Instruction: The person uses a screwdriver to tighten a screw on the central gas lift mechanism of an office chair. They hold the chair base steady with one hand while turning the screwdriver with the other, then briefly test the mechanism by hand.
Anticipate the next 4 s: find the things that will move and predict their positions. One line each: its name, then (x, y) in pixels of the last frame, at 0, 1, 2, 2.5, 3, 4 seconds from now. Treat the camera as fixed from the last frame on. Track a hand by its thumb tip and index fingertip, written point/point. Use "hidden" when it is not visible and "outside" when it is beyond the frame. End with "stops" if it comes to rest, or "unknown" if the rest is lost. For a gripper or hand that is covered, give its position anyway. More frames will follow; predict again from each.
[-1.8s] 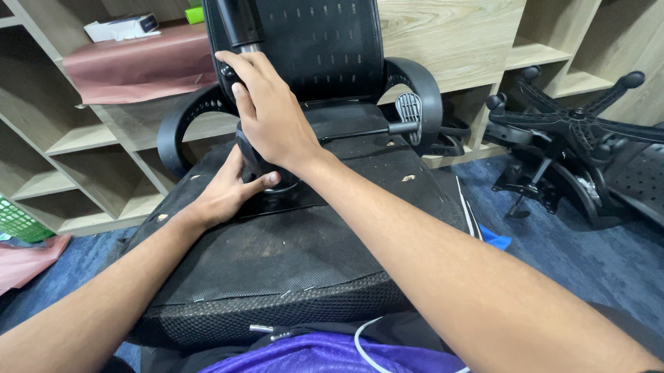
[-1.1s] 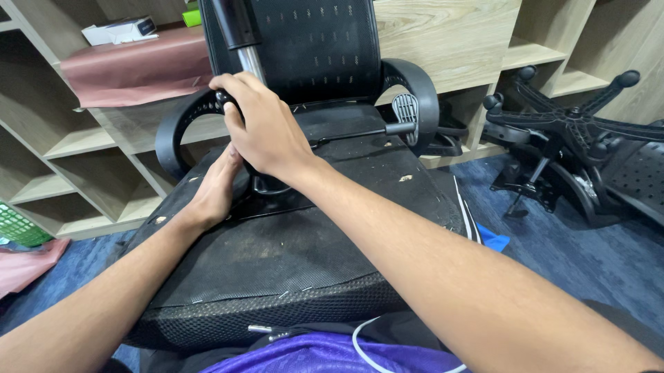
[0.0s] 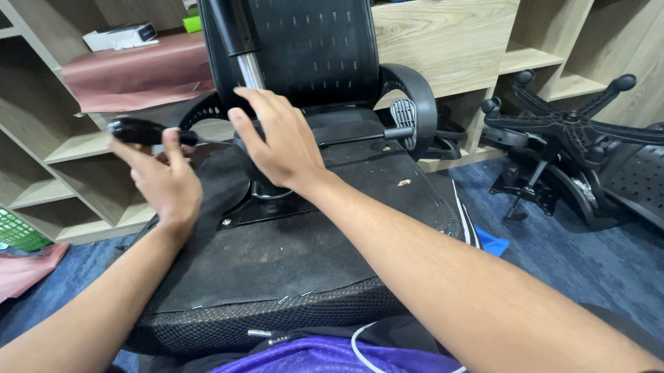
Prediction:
black-handled screwdriver: (174, 137) (187, 153) (167, 163) (182, 160) stops
left hand: (170, 134)/(115, 124) (162, 140)/(135, 120) (126, 141)/(97, 131) (145, 157)/(120, 136) (136, 146)/(120, 126) (137, 151)/(131, 139)
right hand: (236, 112)/(240, 88) (222, 145)/(236, 133) (278, 127)/(275, 137) (281, 119)/(277, 138) stops

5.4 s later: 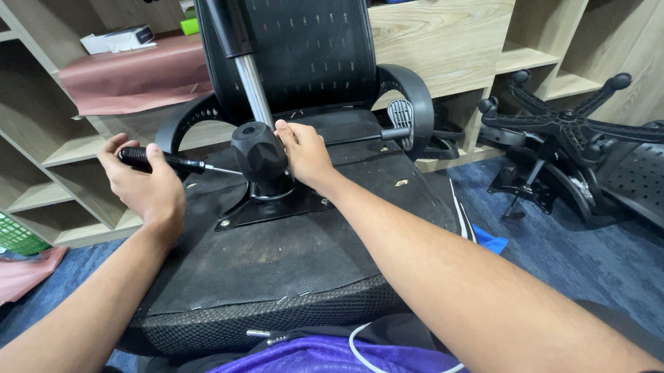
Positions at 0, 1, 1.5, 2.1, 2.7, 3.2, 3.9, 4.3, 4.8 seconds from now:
left hand: (152, 156)/(127, 146) (139, 153)/(125, 131) (137, 156)/(138, 135) (140, 154)/(135, 144) (152, 155)/(136, 148) (157, 153)/(140, 148) (152, 159)/(133, 150) (157, 156)/(131, 148) (160, 157)/(134, 149)

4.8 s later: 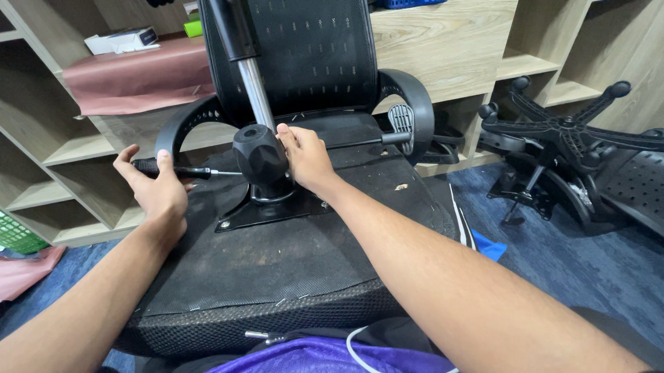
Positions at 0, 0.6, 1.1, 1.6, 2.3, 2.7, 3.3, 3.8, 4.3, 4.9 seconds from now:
left hand: (163, 158)/(137, 149) (162, 160)/(133, 155) (166, 158)/(138, 157) (172, 161)/(138, 158) (188, 164)/(149, 165) (164, 166)/(145, 167) (149, 166)/(135, 160) (148, 166)/(136, 155) (145, 159)/(144, 162) (144, 166)/(142, 155)

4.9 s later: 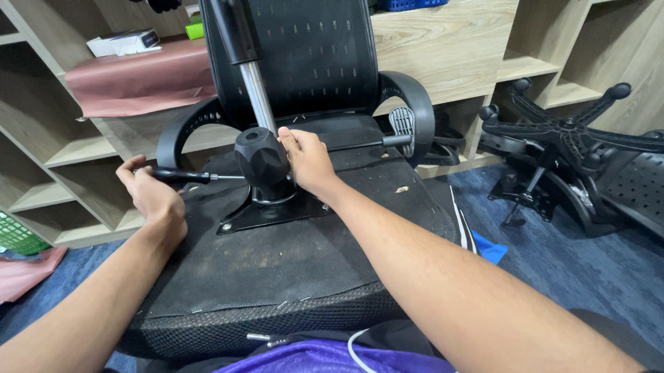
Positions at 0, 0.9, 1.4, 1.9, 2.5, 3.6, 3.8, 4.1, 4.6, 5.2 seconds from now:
left hand: (144, 166)/(143, 156) (157, 163)/(145, 160) (160, 165)/(141, 165) (161, 170)/(141, 159) (165, 167)/(142, 156) (153, 166)/(146, 164) (157, 162)/(147, 161) (161, 156)/(145, 153) (155, 167)/(146, 157) (154, 167)/(142, 156)

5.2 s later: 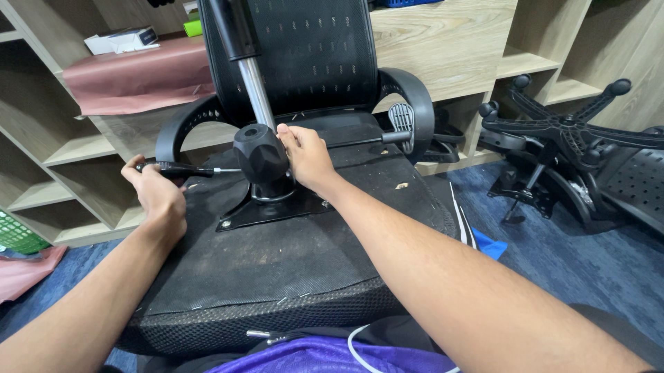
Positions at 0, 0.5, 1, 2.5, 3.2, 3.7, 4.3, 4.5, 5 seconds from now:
left hand: (152, 166)/(140, 155) (160, 153)/(156, 159) (154, 159)/(149, 154) (167, 158)/(146, 143) (151, 151)/(134, 150) (151, 155)/(130, 149) (152, 157)/(134, 154) (151, 169)/(131, 154) (152, 166)/(129, 156)

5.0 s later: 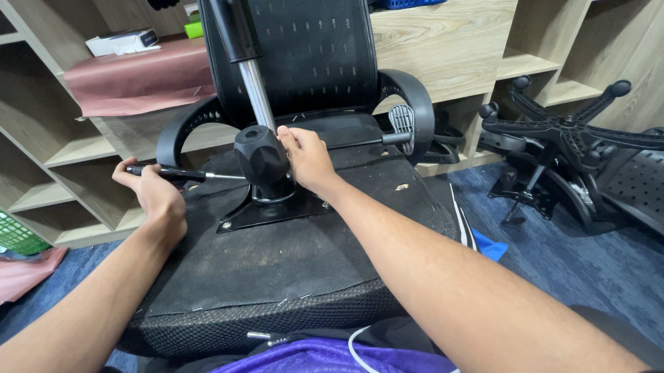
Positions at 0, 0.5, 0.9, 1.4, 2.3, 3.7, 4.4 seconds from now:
left hand: (153, 167)/(131, 157) (157, 161)/(137, 157) (156, 162)/(131, 153) (146, 163)/(140, 159) (153, 159)/(142, 157) (159, 165)/(145, 154) (166, 160)/(141, 151)
right hand: (279, 126)/(276, 150) (279, 126)/(277, 150) (278, 127)/(276, 151) (278, 126)/(277, 151) (279, 128)/(278, 150) (291, 164)/(290, 158) (289, 161)/(291, 167)

